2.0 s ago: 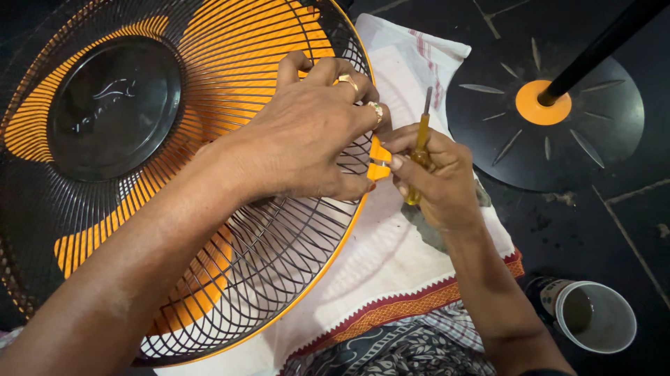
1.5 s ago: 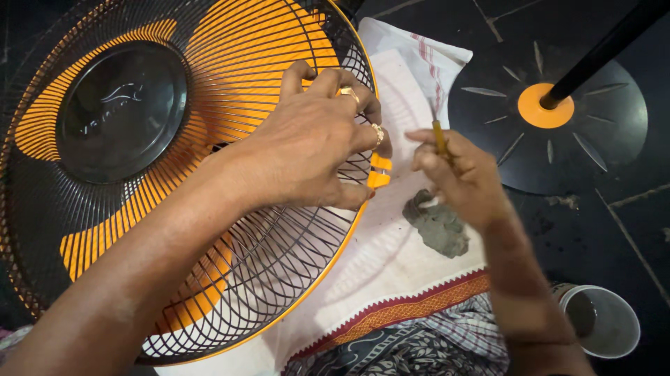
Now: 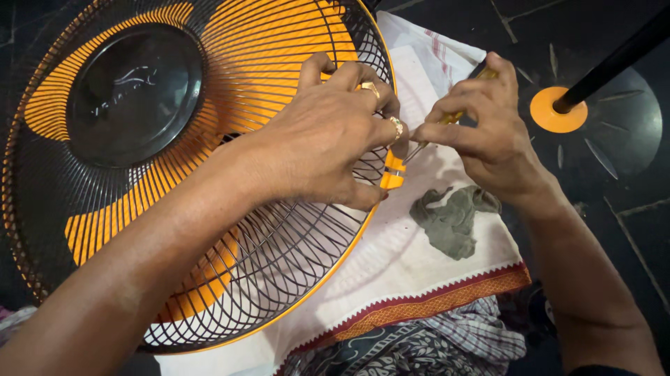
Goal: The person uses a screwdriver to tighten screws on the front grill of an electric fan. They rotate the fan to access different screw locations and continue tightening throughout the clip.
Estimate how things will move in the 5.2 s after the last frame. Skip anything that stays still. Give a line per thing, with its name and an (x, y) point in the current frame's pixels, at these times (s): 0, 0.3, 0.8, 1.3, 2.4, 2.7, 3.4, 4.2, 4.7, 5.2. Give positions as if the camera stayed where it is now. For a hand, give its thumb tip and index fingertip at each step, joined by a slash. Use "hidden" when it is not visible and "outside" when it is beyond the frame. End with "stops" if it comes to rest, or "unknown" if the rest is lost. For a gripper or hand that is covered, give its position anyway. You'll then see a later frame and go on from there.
yellow screwdriver: (452, 116) (456, 112) (461, 99) (442, 210) (416, 220) (411, 207) (402, 194) (409, 189) (405, 175) (413, 187)
black and orange fan head with grill: (197, 148) (195, 148) (191, 152) (187, 155) (185, 160) (177, 156) (173, 151) stops
left hand: (373, 202)/(398, 147) (373, 199)/(396, 148) (372, 189)/(393, 147) (377, 168)/(391, 123) (373, 167)/(388, 118) (376, 148)/(390, 104) (381, 126)/(383, 86) (372, 124)/(376, 85) stops
right hand: (442, 130)/(419, 139) (446, 127)/(420, 137) (453, 123)/(424, 118) (431, 201)/(417, 179) (420, 229)/(413, 197) (417, 211)/(404, 185) (392, 181)/(402, 172) (415, 168)/(392, 164) (387, 175)/(397, 171) (413, 165)/(394, 160)

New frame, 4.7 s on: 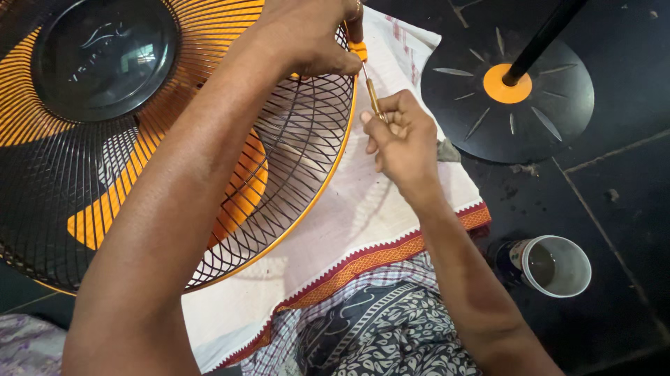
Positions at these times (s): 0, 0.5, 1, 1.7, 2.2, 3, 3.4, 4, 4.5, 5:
yellow screwdriver: (378, 115) (386, 125) (381, 114) (377, 124) (387, 122) (387, 119) (397, 141) (406, 120) (404, 118) (390, 118)
right hand: (363, 115)/(371, 113) (384, 102)/(368, 104) (366, 116)/(381, 94) (364, 106)/(368, 105) (383, 84)/(373, 83) (380, 89)/(372, 83) (397, 111)/(390, 108) (411, 146)/(409, 122) (407, 138)/(411, 110) (399, 132)/(383, 126)

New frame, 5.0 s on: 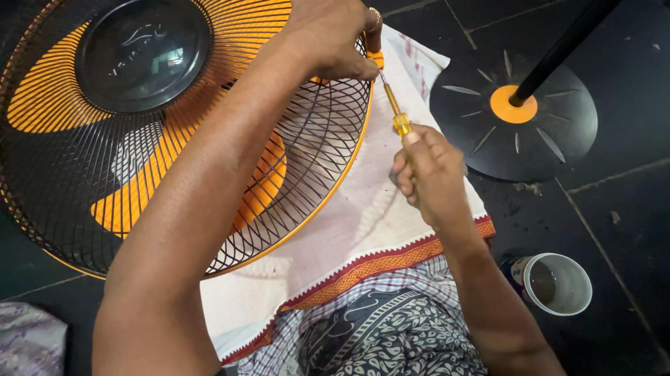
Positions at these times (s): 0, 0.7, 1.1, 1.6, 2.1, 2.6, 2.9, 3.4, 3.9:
yellow screwdriver: (401, 123) (388, 130) (397, 123) (397, 130) (405, 127) (396, 118) (410, 126) (405, 131) (398, 137)
right hand: (410, 137)/(394, 131) (394, 119)/(385, 132) (382, 125)/(397, 115) (398, 115)/(387, 111) (398, 104)/(397, 109) (382, 117)/(389, 97) (401, 96)/(381, 94) (392, 98)/(379, 103) (380, 101)/(373, 105)

